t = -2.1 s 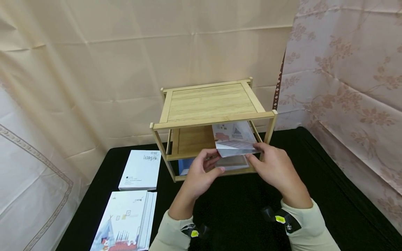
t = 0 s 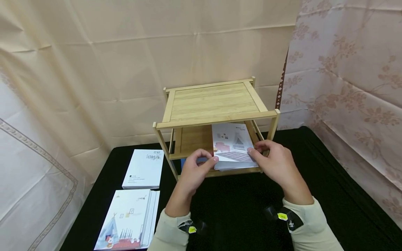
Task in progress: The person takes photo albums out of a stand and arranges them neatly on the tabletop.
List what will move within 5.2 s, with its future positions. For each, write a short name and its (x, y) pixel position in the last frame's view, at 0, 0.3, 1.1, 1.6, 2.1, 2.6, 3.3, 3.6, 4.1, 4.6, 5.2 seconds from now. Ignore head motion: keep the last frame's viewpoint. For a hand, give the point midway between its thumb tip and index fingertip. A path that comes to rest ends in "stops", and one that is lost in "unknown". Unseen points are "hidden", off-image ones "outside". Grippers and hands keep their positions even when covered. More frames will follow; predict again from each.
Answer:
white album with pink armchair illustration: (233, 145) (234, 145) (232, 153) (230, 162) (227, 170) (221, 177) (212, 186) (208, 191) (199, 199) (192, 205) (184, 209)
left hand: (215, 158) (215, 159) (213, 168) (212, 180) (209, 188) (202, 196) (194, 205) (190, 211) (183, 220) (176, 228) (167, 230)
right hand: (252, 147) (252, 148) (249, 160) (245, 170) (242, 180) (237, 188) (228, 198) (224, 202) (214, 210) (206, 216) (199, 219)

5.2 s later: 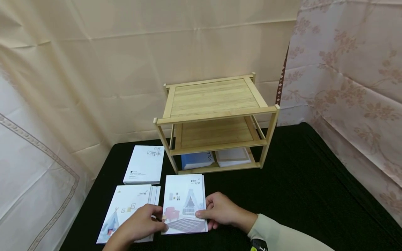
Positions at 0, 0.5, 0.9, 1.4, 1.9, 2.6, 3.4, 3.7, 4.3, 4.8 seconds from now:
left hand: (168, 225) (165, 225) (164, 226) (162, 225) (162, 225) (160, 200) (186, 171) (195, 164) (197, 158) (195, 161)
right hand: (199, 214) (195, 215) (195, 217) (195, 217) (196, 217) (195, 217) (200, 192) (202, 178) (204, 164) (204, 166)

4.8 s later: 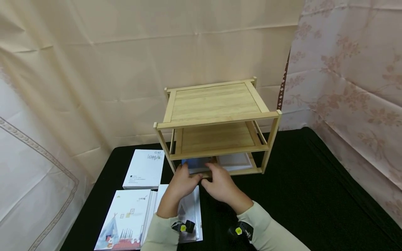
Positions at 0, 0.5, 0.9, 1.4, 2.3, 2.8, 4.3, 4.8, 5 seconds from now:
blue Polaroid album: (198, 165) (197, 165) (197, 164) (198, 166) (198, 169) (199, 171) (205, 175) (214, 183) (216, 189)
left hand: (195, 166) (195, 167) (195, 168) (193, 167) (190, 170) (188, 171) (191, 176) (203, 189) (205, 193)
right hand: (204, 171) (205, 173) (206, 173) (206, 173) (209, 175) (211, 176) (218, 175) (228, 186) (229, 191)

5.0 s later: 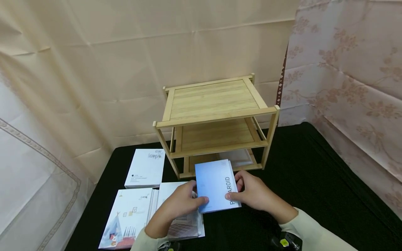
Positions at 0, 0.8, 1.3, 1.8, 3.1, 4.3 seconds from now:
blue Polaroid album: (217, 185) (222, 201) (223, 204) (222, 204) (222, 204) (227, 204)
left hand: (205, 190) (210, 211) (209, 209) (207, 206) (208, 201) (218, 174)
right hand: (230, 187) (236, 205) (236, 207) (235, 207) (236, 205) (242, 184)

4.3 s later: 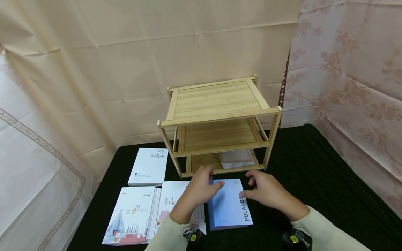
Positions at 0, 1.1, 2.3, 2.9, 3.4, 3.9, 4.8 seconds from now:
beige-edged album with red characters: (237, 158) (238, 159) (237, 159) (236, 160) (236, 162) (236, 163) (239, 168)
left hand: (220, 174) (221, 160) (228, 164) (226, 163) (222, 163) (222, 162) (225, 168)
right hand: (244, 184) (245, 158) (243, 161) (247, 159) (248, 160) (248, 161) (253, 169)

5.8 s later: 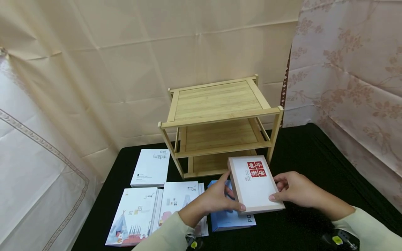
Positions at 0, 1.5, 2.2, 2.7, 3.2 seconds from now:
beige-edged album with red characters: (255, 183) (275, 192) (275, 195) stops
left hand: (238, 185) (258, 194) (262, 202) stops
right hand: (271, 190) (292, 198) stops

